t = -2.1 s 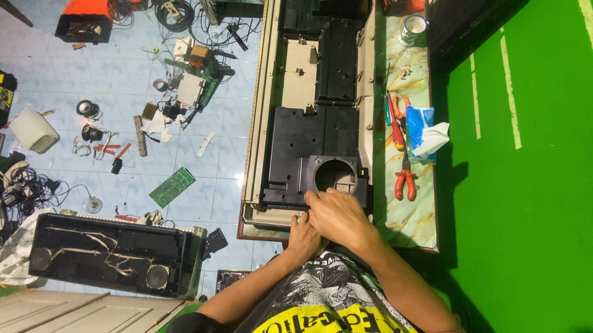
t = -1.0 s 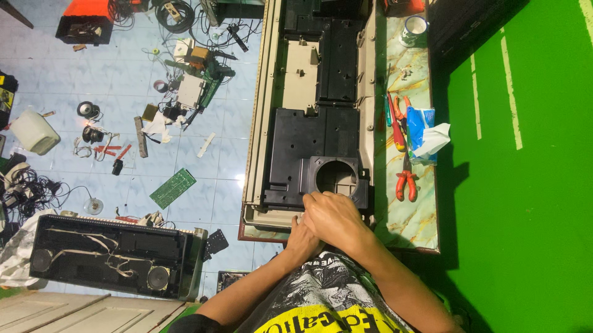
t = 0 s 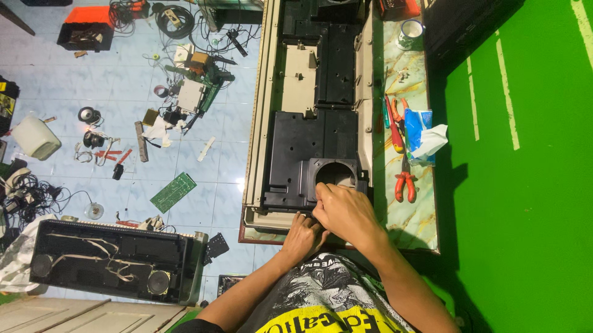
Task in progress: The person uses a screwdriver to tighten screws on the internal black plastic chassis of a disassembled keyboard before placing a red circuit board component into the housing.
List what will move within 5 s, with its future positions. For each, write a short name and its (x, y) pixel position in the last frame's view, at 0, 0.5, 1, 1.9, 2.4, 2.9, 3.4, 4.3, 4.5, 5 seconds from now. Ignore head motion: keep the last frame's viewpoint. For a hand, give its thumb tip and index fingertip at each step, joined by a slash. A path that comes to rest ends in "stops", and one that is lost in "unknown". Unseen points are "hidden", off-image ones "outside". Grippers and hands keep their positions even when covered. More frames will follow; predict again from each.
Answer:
orange-handled screwdriver: hidden hidden hidden (291, 206) (287, 213) (279, 218) stops
left hand: (327, 233)/(318, 227) (326, 230)/(320, 226) (323, 236)/(324, 230) (322, 241)/(318, 232) (315, 241)/(310, 234) (315, 235)/(312, 225) (313, 213)/(309, 209) (315, 178)/(316, 169) (306, 178)/(301, 160) (293, 175)/(283, 155)
right hand: (320, 202)/(324, 199) (322, 200)/(328, 196) (321, 199)/(320, 188) (295, 217)/(290, 203) (288, 221)/(287, 208) (302, 213)/(299, 208) (317, 212)/(314, 207) (319, 171)/(323, 170) (328, 170)/(330, 167) (317, 165)/(319, 159)

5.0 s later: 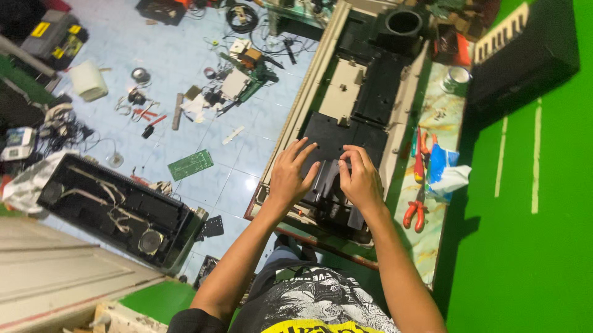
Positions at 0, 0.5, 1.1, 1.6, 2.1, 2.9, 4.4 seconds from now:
left hand: (317, 164)/(313, 144) (269, 164)/(260, 146) (179, 141)/(166, 124) (123, 104)/(109, 86) (117, 85)/(104, 66) (145, 15)/outside outside
right hand: (342, 162)/(345, 157) (286, 151)/(288, 147) (189, 120)/(190, 115) (128, 84)/(130, 79) (124, 66)/(125, 61) outside outside

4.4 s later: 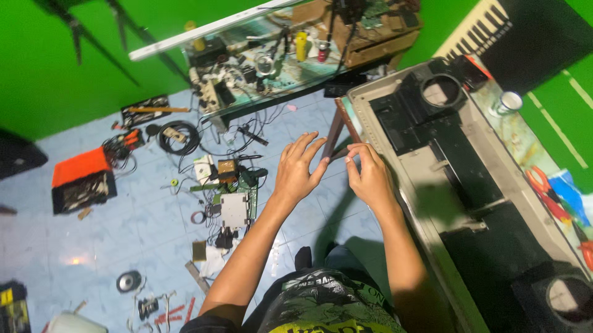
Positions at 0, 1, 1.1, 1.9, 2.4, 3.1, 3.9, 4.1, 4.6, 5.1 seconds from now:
black screw box with red-orange lid: (471, 71) (471, 71) (471, 71) (471, 71) (471, 71) (463, 77) (457, 83) (461, 80) (481, 57) (493, 71)
left hand: (326, 160)/(323, 139) (422, 112)/(429, 94) (428, 114)/(435, 96) (460, 53)/(472, 38) (458, 60)/(466, 49) (447, 80)/(447, 76) (439, 83)/(440, 73) (445, 75)/(445, 70) (465, 48)/(469, 40) (477, 61)/(481, 54)
right hand: (348, 159)/(352, 153) (446, 108)/(452, 105) (450, 111)/(457, 108) (494, 74)/(501, 69) (480, 80)/(484, 78) (463, 87)/(465, 88) (465, 102)/(476, 92) (474, 98)/(487, 88) (487, 77)/(494, 74) (503, 97)/(512, 93)

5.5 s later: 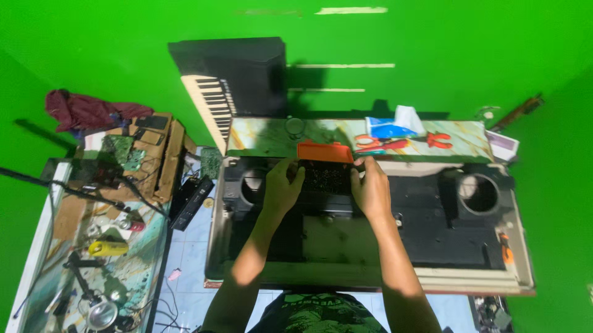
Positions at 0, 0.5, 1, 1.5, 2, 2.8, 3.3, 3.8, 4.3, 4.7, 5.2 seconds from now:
black screw box with red-orange lid: (325, 167) (395, 212) (437, 224) (450, 210) (455, 178) (440, 132) (429, 140) (420, 150) (417, 150) (418, 148) (427, 142)
left hand: (303, 168)/(298, 160) (370, 207)/(365, 195) (408, 217)/(403, 205) (422, 204)/(417, 192) (429, 174)/(422, 165) (414, 138)/(413, 126) (406, 148)/(404, 139) (400, 157)/(397, 148) (400, 160)/(395, 150) (411, 156)/(406, 146) (437, 157)/(430, 146)
right hand: (354, 171)/(360, 163) (430, 221)/(437, 215) (473, 240)/(482, 236) (485, 225)/(494, 219) (489, 187)/(496, 181) (467, 135)/(470, 128) (454, 142)/(454, 137) (442, 155)/(442, 148) (435, 163)/(435, 153) (430, 161)/(434, 150) (450, 164)/(454, 151)

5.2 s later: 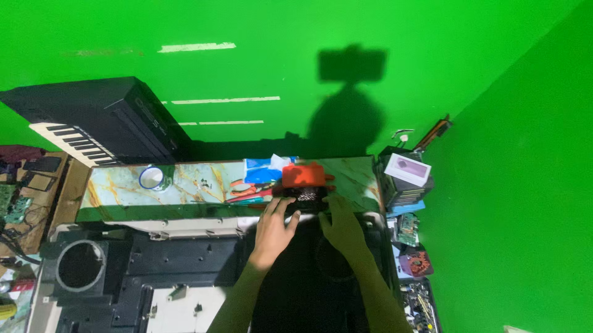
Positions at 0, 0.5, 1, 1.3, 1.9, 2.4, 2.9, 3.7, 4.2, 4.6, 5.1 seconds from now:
orange-handled screwdriver: (379, 322) (379, 322) hidden hidden hidden hidden hidden hidden (387, 307) (385, 310) (393, 308)
left hand: (298, 213)/(292, 198) (340, 279)/(336, 264) (365, 323)/(364, 307) (369, 332)/(367, 318) outside/(366, 319) (362, 328)/(361, 313) (361, 321)/(362, 308) (362, 315)/(366, 300) (374, 307)/(376, 291) (374, 305)/(375, 287) (373, 302)/(375, 295)
right hand: (322, 215)/(326, 200) (358, 271)/(363, 256) (382, 316)/(384, 302) (381, 329)/(382, 312) outside/(377, 317) (375, 327)/(371, 314) (369, 316)/(369, 310) (370, 313)/(369, 301) (370, 309)/(374, 290) (375, 307)/(378, 286) (381, 309)/(385, 294)

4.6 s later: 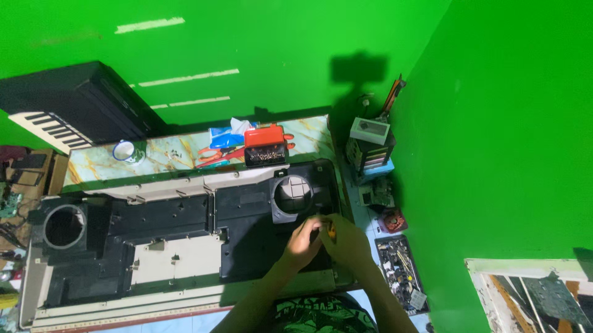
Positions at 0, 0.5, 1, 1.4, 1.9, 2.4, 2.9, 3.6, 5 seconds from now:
orange-handled screwdriver: (331, 232) (329, 222) (382, 219) (425, 228) (418, 222) (425, 203) (410, 168) (388, 146) (363, 130)
left hand: (325, 234)/(325, 218) (323, 230)/(324, 223) (360, 235)/(365, 219) (403, 240)/(408, 232) (402, 233)/(401, 225) (404, 214)/(402, 206) (392, 183)/(391, 176) (376, 161)/(371, 154) (351, 153)/(344, 150)
right hand: (323, 233)/(327, 217) (322, 227)/(326, 215) (372, 225)/(377, 215) (415, 233)/(423, 229) (411, 228)/(421, 227) (418, 209)/(424, 207) (405, 174)/(408, 170) (383, 154)/(383, 148) (360, 138)/(359, 132)

